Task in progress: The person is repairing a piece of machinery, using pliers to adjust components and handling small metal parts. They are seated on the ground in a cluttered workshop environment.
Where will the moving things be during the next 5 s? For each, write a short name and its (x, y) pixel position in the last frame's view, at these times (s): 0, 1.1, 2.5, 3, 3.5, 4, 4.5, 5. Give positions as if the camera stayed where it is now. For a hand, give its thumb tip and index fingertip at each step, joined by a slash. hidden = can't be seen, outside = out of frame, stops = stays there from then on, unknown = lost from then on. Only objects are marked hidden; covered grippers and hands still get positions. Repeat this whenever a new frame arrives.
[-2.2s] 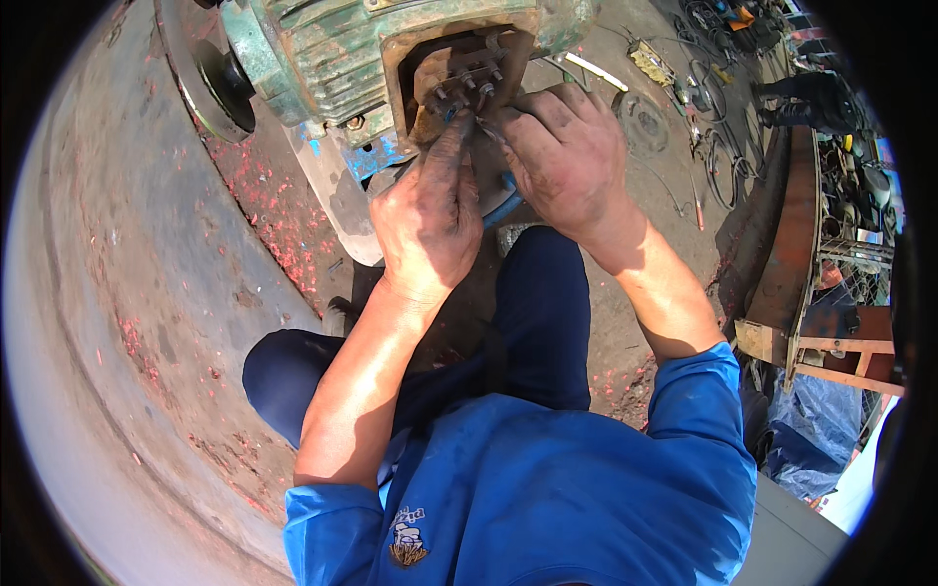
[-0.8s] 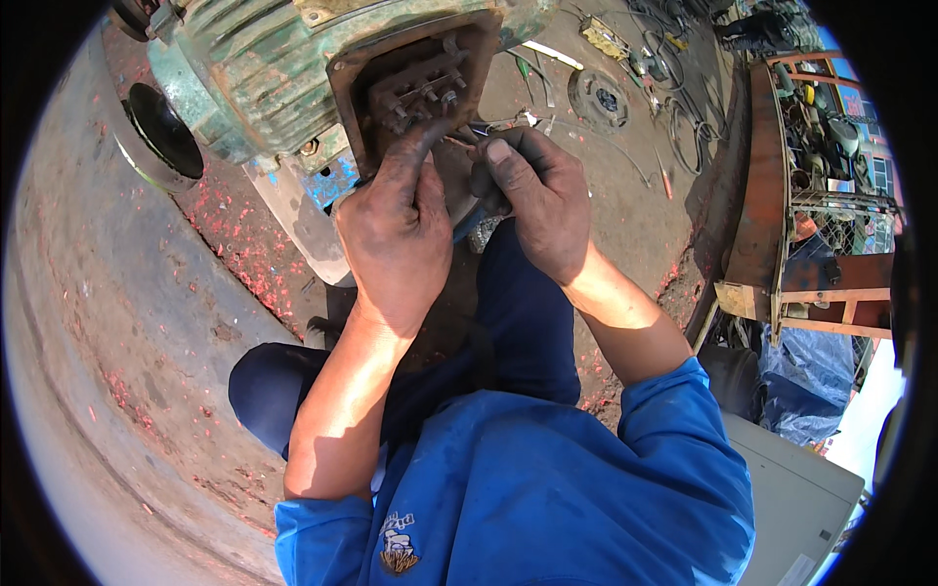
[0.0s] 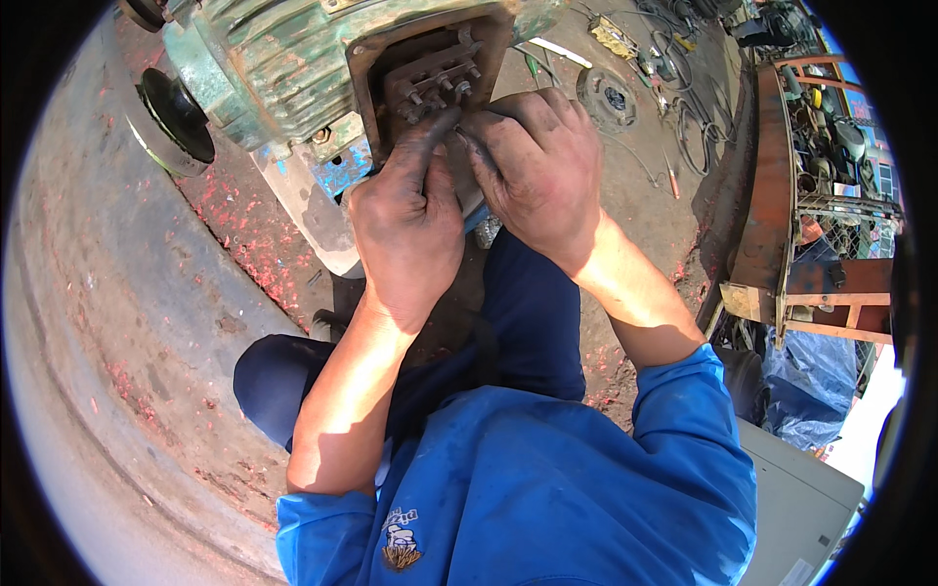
blue wire with bare copper end: (457, 129) (465, 127) (450, 120) (453, 117) (450, 119) (448, 121) (438, 121) (431, 118)
left hand: (437, 148)/(449, 109) (433, 149)/(443, 114) (441, 136)/(435, 115) (443, 138)/(443, 111) (439, 133)/(438, 109) (435, 137)/(436, 116) (429, 144)/(422, 121) (445, 168)/(436, 123)
right hand: (466, 145)/(479, 129) (483, 140)/(505, 128) (462, 121)/(448, 131) (462, 127)/(454, 131) (464, 147)/(478, 130) (457, 123)/(455, 138) (455, 126)/(448, 133) (449, 131)/(445, 129)

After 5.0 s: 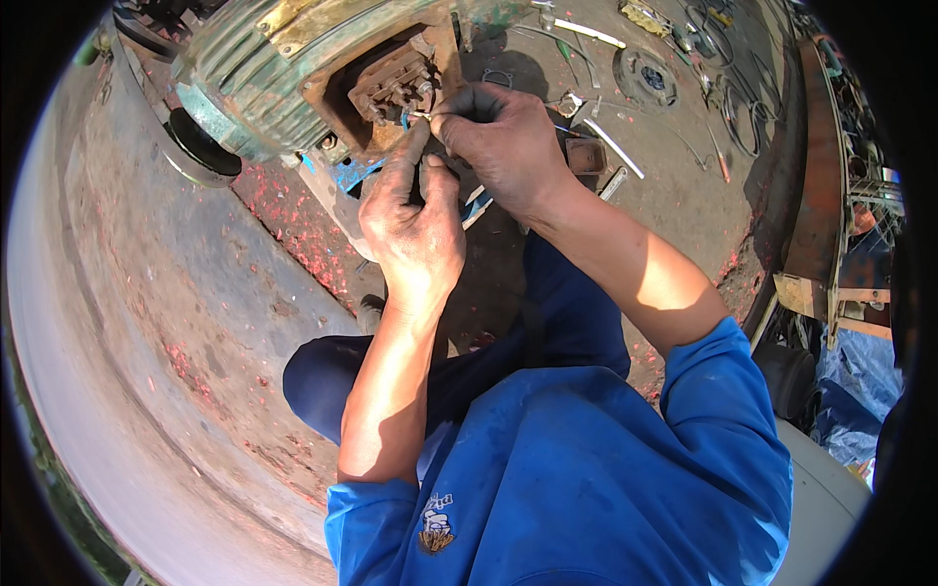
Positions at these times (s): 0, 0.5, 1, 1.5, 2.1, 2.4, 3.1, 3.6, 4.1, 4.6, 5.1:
blue wire with bare copper end: (418, 116) (417, 113) (413, 113) (423, 110) (422, 121) (414, 117) (407, 114) (389, 118) (389, 115) (394, 115) (397, 113)
left hand: (432, 159)/(422, 120) (419, 161)/(431, 124) (417, 166)/(415, 120) (426, 157)/(413, 109) (425, 142)/(411, 112) (413, 136)/(400, 118) (397, 130)/(386, 123) (389, 144)/(375, 128) (388, 128)/(380, 115) (380, 111)/(293, 109) (400, 108)/(311, 78)
right hand: (435, 125)/(436, 123) (436, 143)/(445, 129) (439, 122)/(434, 133) (433, 123)/(431, 134) (439, 136)/(428, 121) (446, 139)/(430, 115) (423, 131)/(429, 110) (410, 137)/(406, 113) (403, 136)/(402, 114) (402, 123)/(405, 110) (405, 120)/(408, 106)

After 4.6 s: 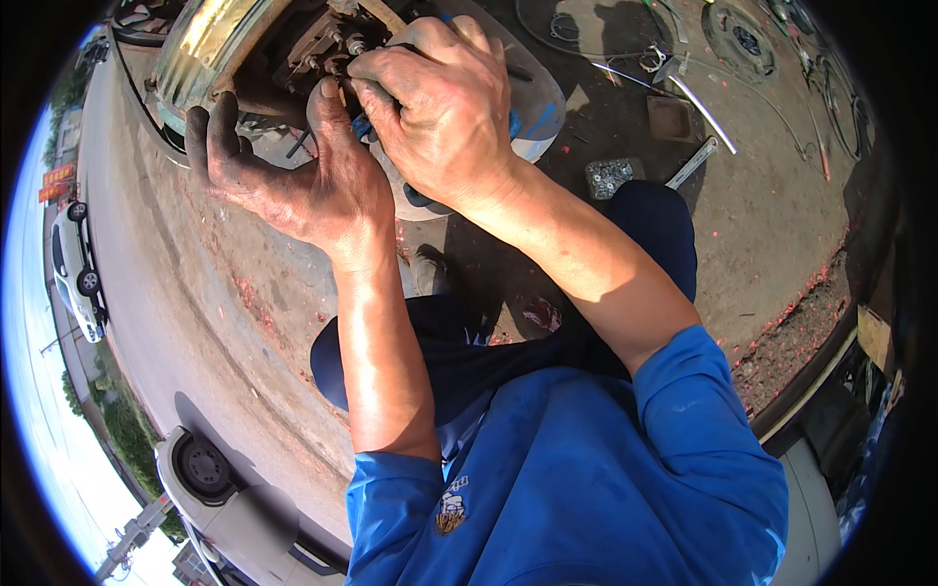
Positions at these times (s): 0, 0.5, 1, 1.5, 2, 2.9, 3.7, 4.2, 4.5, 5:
left hand: (330, 81)/(230, 106) (344, 75)/(234, 77) (335, 77)/(234, 83) (336, 79)/(233, 85) (328, 81)/(230, 86) (328, 102)/(259, 86) (276, 98)/(248, 104) unknown
right hand: (363, 86)/(358, 74) (365, 83)/(359, 69) (356, 87)/(362, 76) (360, 84)/(359, 72) (366, 89)/(362, 73) (359, 90)/(382, 65) (664, 226)/(669, 225) (655, 192)/(654, 184) (618, 193)/(614, 187) (580, 176)/(579, 164)

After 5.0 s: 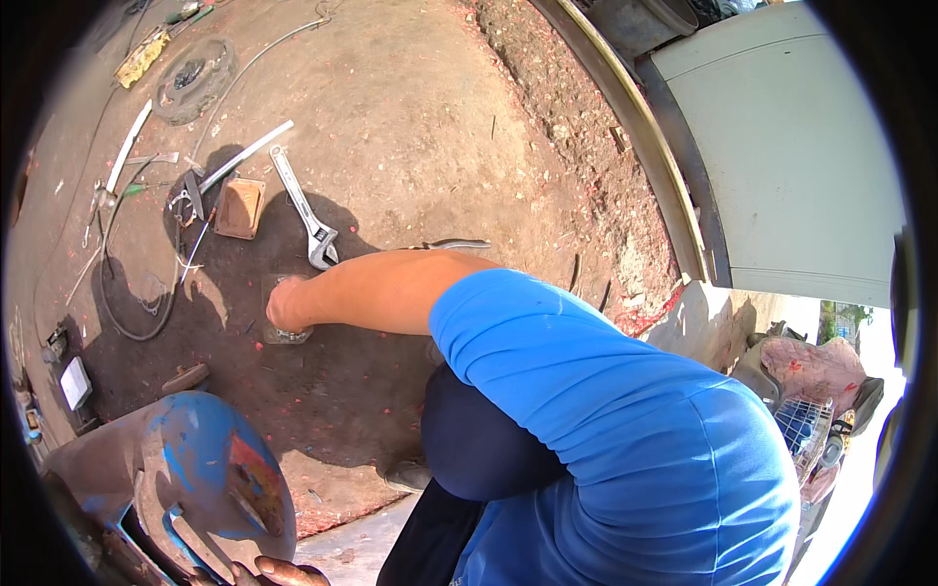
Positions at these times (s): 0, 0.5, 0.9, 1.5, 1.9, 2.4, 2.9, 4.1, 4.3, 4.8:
clear plastic tray of washers and nuts: (286, 328) (286, 328) (286, 328) (286, 328) (286, 328) (286, 328) (284, 345) (322, 375) stops
handful of metal washers and nuts: hidden hidden (306, 352) (300, 384) (304, 389) (334, 303) hidden hidden (354, 358) (362, 380)
left hand: (254, 562)/(232, 563) (311, 478)/(297, 463) (320, 428)/(306, 411) (315, 427)/(302, 402) (320, 425)/(308, 404) (340, 417)/(328, 398) (346, 422)/(331, 405) (370, 425)/(360, 416) (368, 424)/(358, 414) (340, 422)/(335, 414)
right hand: (297, 321)/(286, 315) (297, 324)/(292, 322) (291, 333)/(291, 355) (261, 310)/(260, 395) (265, 335)/(273, 398) (312, 298)/(307, 305) (284, 318)/(286, 317) (355, 362)/(346, 361) (353, 368)/(350, 365) (325, 356)/(335, 397)

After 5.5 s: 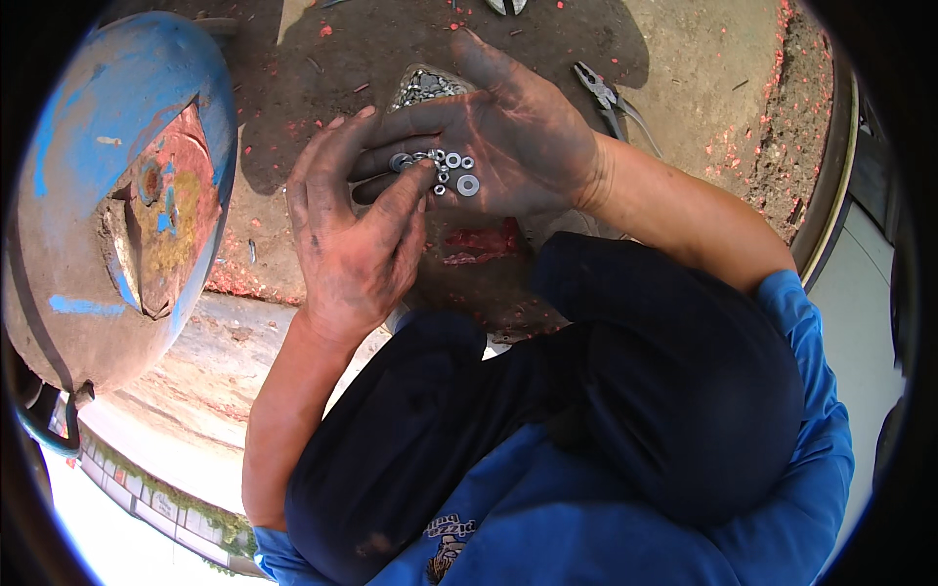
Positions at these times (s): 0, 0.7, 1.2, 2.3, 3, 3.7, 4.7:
left hand: (401, 197)/(422, 163) (408, 208)/(427, 174) (426, 204)/(427, 181) (331, 223)/(330, 210) (463, 451)/(456, 450) (536, 258)/(544, 216) (422, 242)/(423, 219)
right hand: (450, 24)/(350, 155) (459, 21)/(348, 154) (438, 45)/(343, 164) (517, 27)/(516, 22) (749, 323)/(736, 315) (551, 223)/(537, 235) (616, 191)/(619, 177)

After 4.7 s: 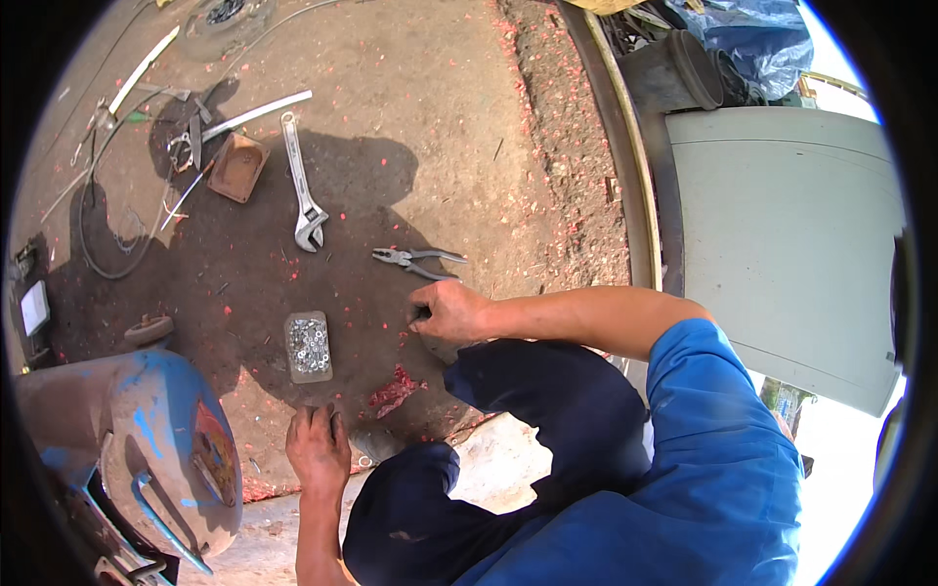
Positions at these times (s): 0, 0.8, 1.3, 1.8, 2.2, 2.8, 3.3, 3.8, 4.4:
left hand: (336, 417)/(331, 406) (836, 206)/(820, 220) (794, 21)/(789, 35) unknown
right hand: (417, 330)/(419, 317) (891, 245)/(879, 236) unknown

